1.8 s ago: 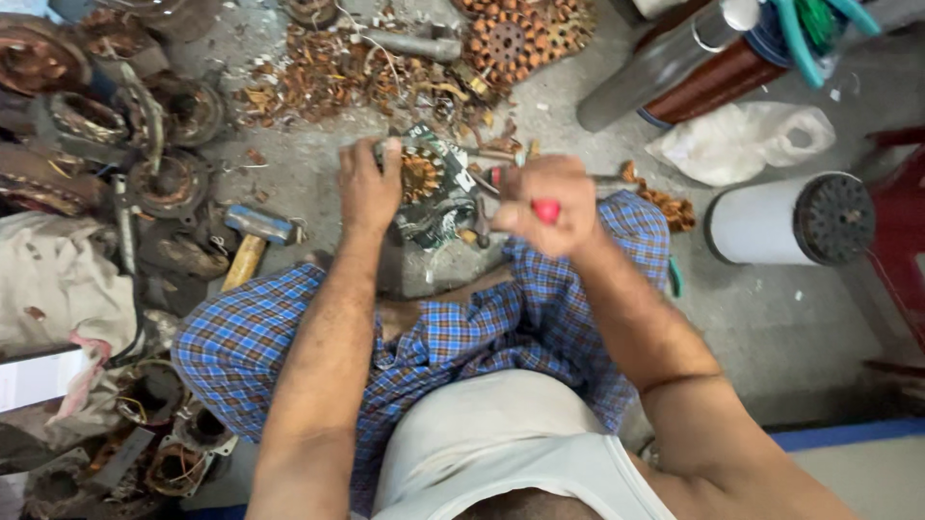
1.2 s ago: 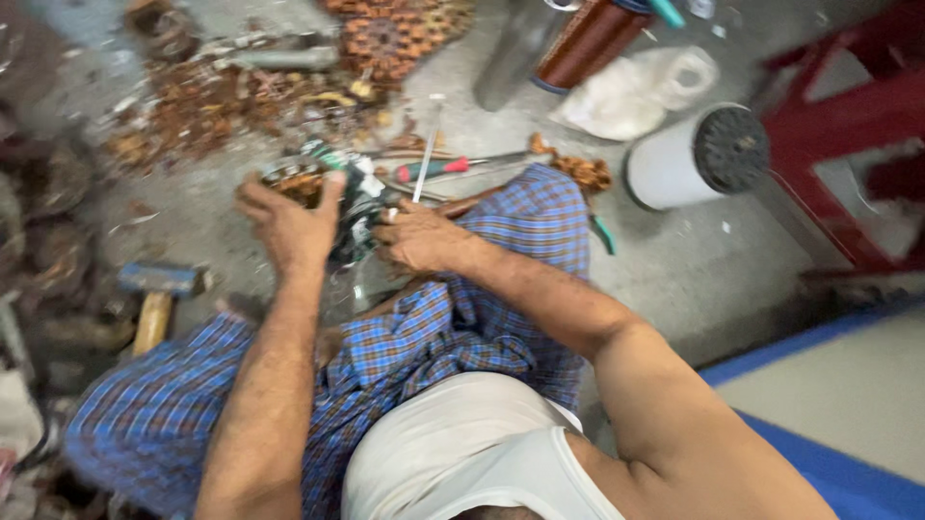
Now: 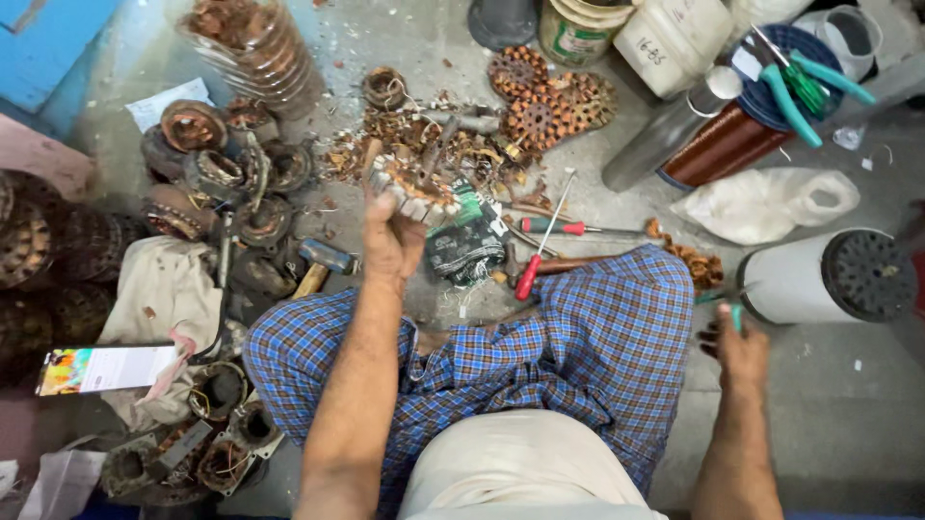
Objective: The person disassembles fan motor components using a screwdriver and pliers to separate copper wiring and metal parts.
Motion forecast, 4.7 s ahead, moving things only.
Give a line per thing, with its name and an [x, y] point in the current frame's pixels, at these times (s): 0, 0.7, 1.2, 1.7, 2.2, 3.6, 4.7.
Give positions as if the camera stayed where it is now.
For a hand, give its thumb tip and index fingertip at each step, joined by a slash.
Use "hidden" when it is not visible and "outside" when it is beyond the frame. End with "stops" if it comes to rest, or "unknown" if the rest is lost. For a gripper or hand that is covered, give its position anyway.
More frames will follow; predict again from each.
round fan stator with shaft: [410, 189] [391, 205] [398, 212] [401, 212] [398, 211] [445, 222] [435, 215]
teal-handled pliers: [727, 306] [481, 280] [483, 269] [486, 278] [492, 270] [503, 284] [615, 263]
left hand: [386, 200]/[377, 150] [327, 192]/[366, 140] [337, 207]/[392, 169] [345, 205]/[384, 142] [342, 209]/[381, 141] [427, 215]/[435, 203] [421, 200]/[408, 192]
right hand: [722, 307]/[717, 320] [482, 302]/[475, 304] [476, 288]/[488, 292] [480, 299]/[488, 301] [482, 291]/[496, 300] [482, 296]/[491, 283] [600, 280]/[605, 274]

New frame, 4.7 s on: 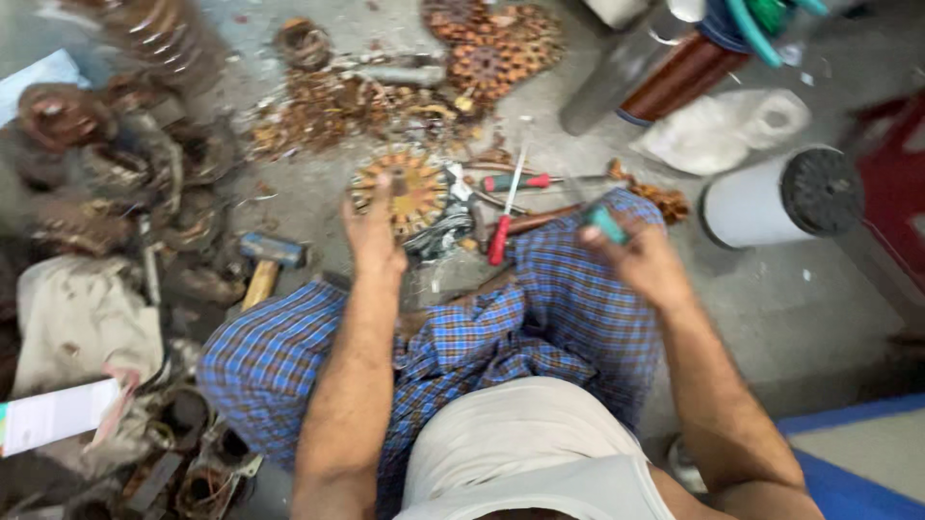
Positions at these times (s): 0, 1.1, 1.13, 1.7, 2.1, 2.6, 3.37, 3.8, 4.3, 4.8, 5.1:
round fan stator with shaft: [400, 194] [407, 195] [407, 194] [419, 186] [432, 198] [440, 190] [415, 189] [413, 189] [415, 185] [421, 188] [417, 193]
teal-handled pliers: [597, 215] [478, 240] [477, 241] [467, 265] [487, 260] [519, 287] [723, 230] [616, 221] [469, 229] [550, 213] [696, 207]
left hand: [383, 179]/[366, 172] [393, 183]/[371, 167] [393, 183]/[370, 168] [400, 188]/[383, 163] [416, 184]/[399, 165] [431, 179]/[406, 159] [402, 178]/[373, 176] [395, 171]/[364, 177] [393, 169]/[386, 166] [389, 171]/[385, 166] [401, 179]/[383, 167]
right hand: [585, 236]/[587, 227] [474, 257]/[486, 268] [473, 256]/[482, 271] [480, 251]/[479, 306] [488, 276]/[505, 268] [521, 301]/[509, 303] [714, 243]/[718, 239] [610, 233]/[621, 218] [477, 252]/[491, 245] [542, 224]/[542, 252] [676, 213]/[688, 224]

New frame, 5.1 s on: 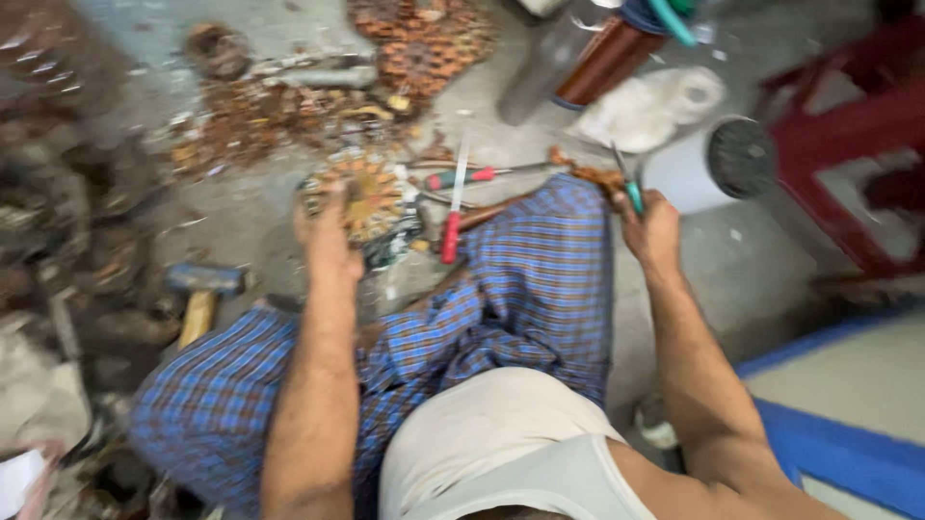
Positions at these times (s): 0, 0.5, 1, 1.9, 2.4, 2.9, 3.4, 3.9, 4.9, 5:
round fan stator with shaft: [358, 199] [356, 200] [363, 192] [373, 207] [379, 205] [354, 194] [351, 199] [358, 197] [377, 195] [380, 195]
teal-handled pliers: [629, 185] [617, 192] [451, 225] [435, 268] [429, 300] [607, 168] [650, 196] [472, 229] [433, 248] [433, 251]
small copper coil piece: hidden hidden hidden hidden [385, 289] [595, 129] hidden hidden hidden hidden
left hand: [339, 187]/[319, 176] [343, 190]/[313, 176] [349, 186]/[321, 171] [367, 194]/[345, 170] [366, 191]/[343, 181] [340, 190]/[329, 185] [334, 196]/[324, 180] [342, 190]/[319, 182] [364, 183]/[340, 167] [367, 185]/[343, 166]
right hand: [612, 193]/[624, 202] [603, 207]/[616, 212] [452, 244]/[459, 236] [442, 254]/[445, 291] [431, 311]/[432, 294] [603, 188]/[613, 180] [661, 214]/[663, 207] [476, 250]/[484, 256] [441, 244]/[445, 273] [437, 239]/[445, 274]

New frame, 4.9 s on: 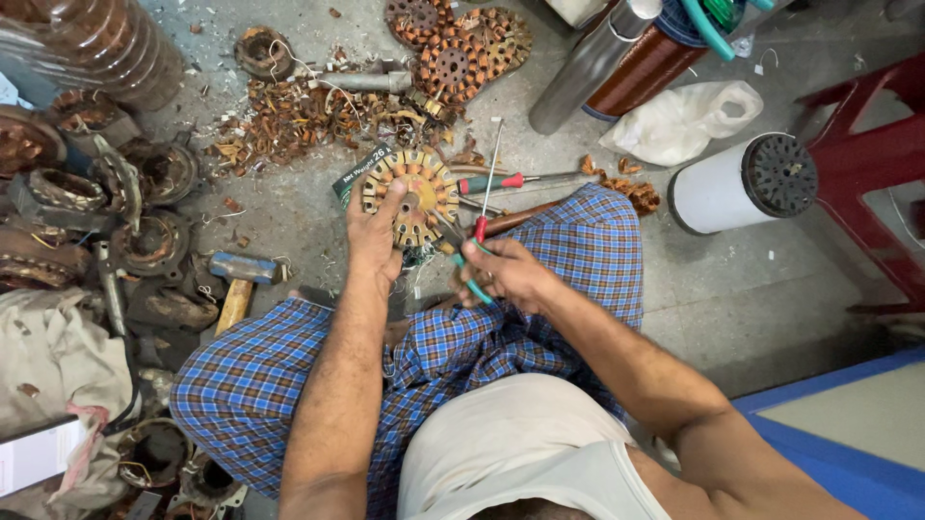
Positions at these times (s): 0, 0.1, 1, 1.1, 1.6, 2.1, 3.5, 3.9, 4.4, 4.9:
round fan stator with shaft: [412, 196] [414, 197] [391, 200] [390, 200] [382, 197] [399, 193] [419, 193] [392, 189] stops
teal-handled pliers: [462, 251] [463, 254] [575, 223] [629, 196] [679, 203] [480, 242] [481, 262] [581, 209] [683, 201] [493, 231]
small copper coil piece: hidden hidden [553, 173] [615, 151] hidden hidden hidden hidden hidden hidden
left hand: [401, 185]/[377, 168] [403, 187]/[381, 167] [383, 193]/[354, 187] [383, 192]/[357, 182] [368, 185]/[356, 194] [386, 182]/[366, 176] [405, 184]/[379, 183] [379, 188]/[351, 182] [382, 186]/[355, 171] [383, 182]/[353, 174]
right hand: [471, 248]/[473, 277] [468, 243]/[473, 277] [555, 237]/[568, 245] [614, 207]/[628, 202] [692, 220]/[692, 220] [483, 261]/[487, 269] [460, 283]/[467, 292] [570, 221]/[585, 216] [694, 224]/[696, 217] [494, 245]/[497, 244]

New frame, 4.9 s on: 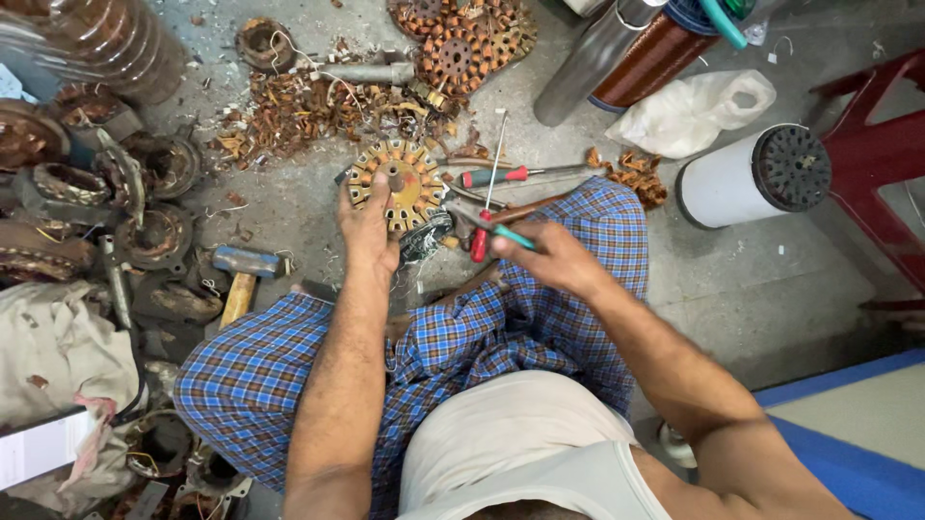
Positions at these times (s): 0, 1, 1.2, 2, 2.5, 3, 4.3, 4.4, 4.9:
round fan stator with shaft: [396, 185] [419, 191] [431, 194] [405, 195] [388, 194] [393, 191] [418, 187] [418, 191] [391, 190]
teal-handled pliers: [494, 228] [465, 258] [474, 265] [464, 334] [672, 190] [586, 209] [461, 265] [465, 258] [559, 219]
small copper coil piece: hidden hidden hidden [419, 314] [635, 166] hidden hidden hidden hidden
left hand: [383, 179]/[353, 171] [410, 181]/[390, 159] [418, 187]/[403, 162] [402, 185]/[377, 178] [378, 181]/[366, 170] [378, 174]/[363, 169] [395, 178]/[380, 164] [400, 177]/[374, 173] [377, 182]/[350, 180]
right hand: [495, 242]/[498, 242] [475, 240]/[473, 274] [491, 243]/[484, 278] [479, 350]/[487, 346] [683, 204]/[688, 196] [572, 223]/[577, 209] [473, 250]/[471, 295] [468, 263]/[472, 293] [550, 237]/[554, 235]

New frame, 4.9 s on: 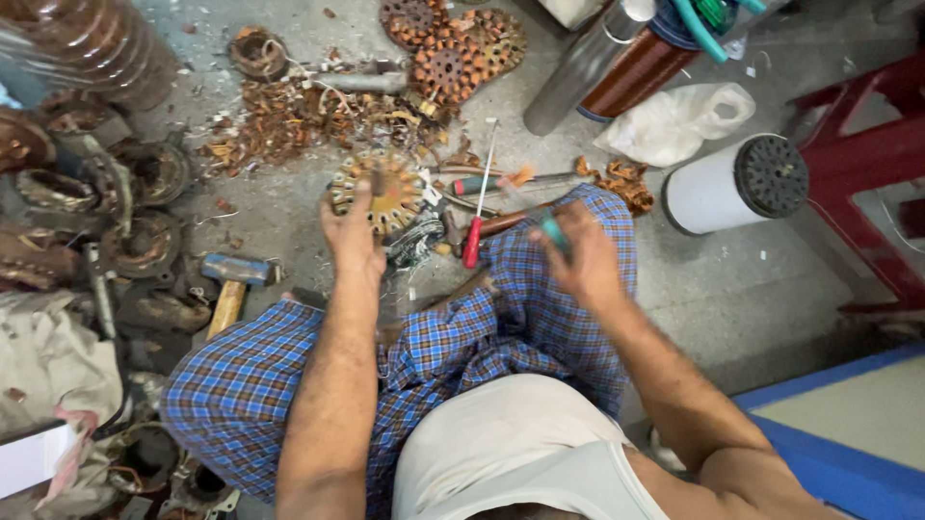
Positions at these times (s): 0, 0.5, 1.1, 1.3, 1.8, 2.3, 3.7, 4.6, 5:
teal-handled pliers: [545, 221] [675, 203] [462, 226] [462, 223] [434, 242] [439, 244] [445, 214] [434, 226] [448, 238]
left hand: [363, 185]/[336, 184] [362, 189]/[346, 181] [367, 178]/[345, 167] [374, 178]/[347, 166] [363, 172]/[346, 159] [350, 173]/[330, 169] [348, 168]/[335, 163] [364, 164]/[328, 155] [360, 172]/[349, 169]
right hand: [536, 239]/[540, 237] [685, 214]/[691, 213] [460, 243]/[469, 244] [465, 243]/[479, 249] [445, 226]/[442, 261] [432, 258]/[450, 239] [447, 236]/[468, 238] [426, 236]/[442, 251] [443, 252]/[450, 268]

